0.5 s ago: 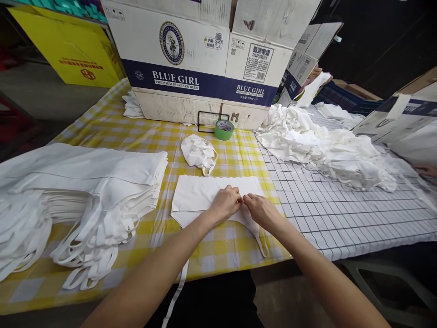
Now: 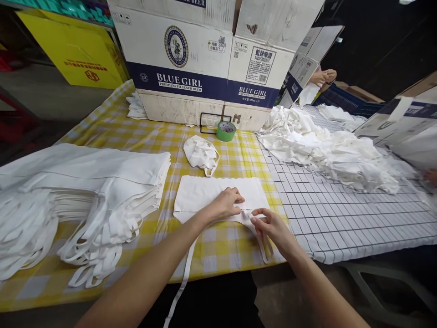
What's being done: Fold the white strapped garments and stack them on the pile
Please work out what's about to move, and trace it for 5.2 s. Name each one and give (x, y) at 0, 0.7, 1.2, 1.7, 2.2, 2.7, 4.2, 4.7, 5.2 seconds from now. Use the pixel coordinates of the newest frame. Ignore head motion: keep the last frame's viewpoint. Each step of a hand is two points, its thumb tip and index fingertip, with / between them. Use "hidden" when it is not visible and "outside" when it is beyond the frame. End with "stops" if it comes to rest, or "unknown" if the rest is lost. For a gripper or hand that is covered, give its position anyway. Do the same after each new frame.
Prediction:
white strapped camisole top: (220, 199) (222, 201) (221, 206) (216, 211) (211, 218) (208, 216) (218, 204) (219, 202) (221, 201)
left hand: (241, 206)/(247, 203) (234, 203)/(242, 190) (191, 214)/(204, 203) (190, 216)/(203, 205) (191, 216)/(202, 204) (200, 245)/(210, 239) (204, 210)/(206, 211) (204, 208)/(207, 211) (207, 206)/(210, 207)
right hand: (253, 216)/(252, 216) (271, 297)/(272, 277) (179, 300)/(168, 310) outside outside (216, 287)/(216, 313) (213, 209)/(210, 212) (215, 208)/(214, 212) (217, 204)/(215, 209)

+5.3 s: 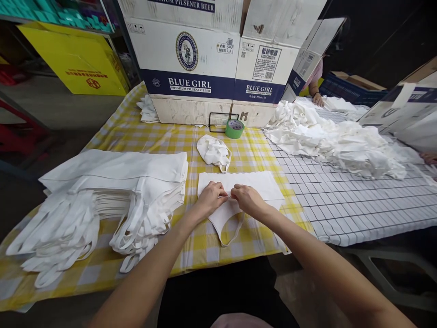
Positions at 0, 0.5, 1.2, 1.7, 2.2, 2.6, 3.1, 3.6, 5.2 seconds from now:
white strapped camisole top: (240, 193) (240, 193) (239, 193) (240, 193) (241, 194) (243, 194) (241, 192) (246, 192) (254, 223)
left hand: (228, 198)/(230, 199) (228, 197)/(230, 199) (228, 197)/(230, 199) (228, 198)/(228, 201) (218, 196)/(220, 182) (215, 191)/(216, 178) (207, 179)/(199, 178) unknown
right hand: (237, 196)/(234, 200) (240, 197)/(235, 201) (236, 196)/(233, 201) (232, 197)/(230, 199) (227, 263)/(225, 243) (233, 313)/(229, 273) (270, 176)/(274, 177) (272, 176)/(273, 177) (307, 231)/(300, 229)

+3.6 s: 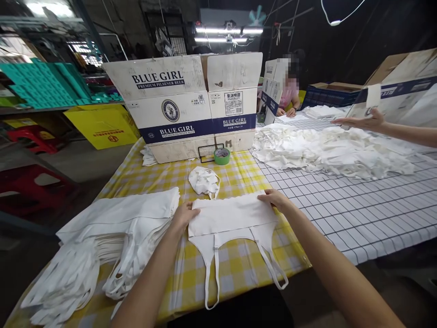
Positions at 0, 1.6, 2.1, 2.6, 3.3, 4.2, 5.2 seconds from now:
white strapped camisole top: (232, 219) (238, 251) outside outside (124, 221) (120, 217) (120, 217)
white strapped camisole top: (204, 181) (204, 181) (204, 181) (204, 181) (204, 181) (200, 186) (217, 231)
right hand: (258, 197)/(261, 198) (298, 253)/(291, 252) (254, 260)/(243, 263) (96, 237)/(103, 241) (171, 192)/(172, 195) (197, 168)/(202, 174) (226, 232)/(231, 232)

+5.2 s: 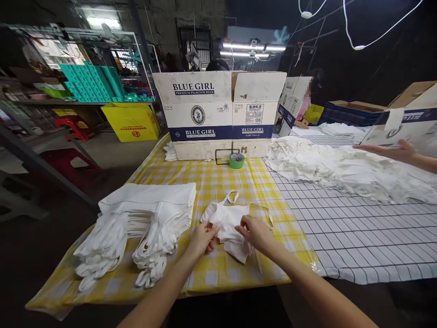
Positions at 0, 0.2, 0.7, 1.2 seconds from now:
white strapped camisole top: (229, 226) (229, 224) (237, 223) (230, 219)
left hand: (221, 226)/(217, 230) (226, 221)/(225, 226) (222, 220)/(222, 215) (211, 228)/(211, 230)
right hand: (238, 226)/(242, 228) (236, 243)/(237, 235) (257, 210)/(252, 211) (250, 223)/(244, 214)

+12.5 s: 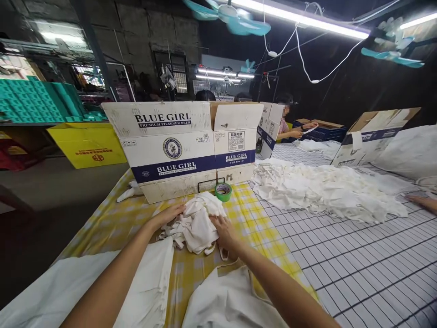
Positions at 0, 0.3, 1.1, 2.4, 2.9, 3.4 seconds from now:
white strapped camisole top: (229, 302) (229, 302) (243, 315) (250, 317) (257, 317) outside
right hand: (217, 236)/(210, 217) (235, 238)/(230, 226) (237, 227)/(234, 222) (298, 313)/(299, 307) (322, 302)/(309, 290) outside

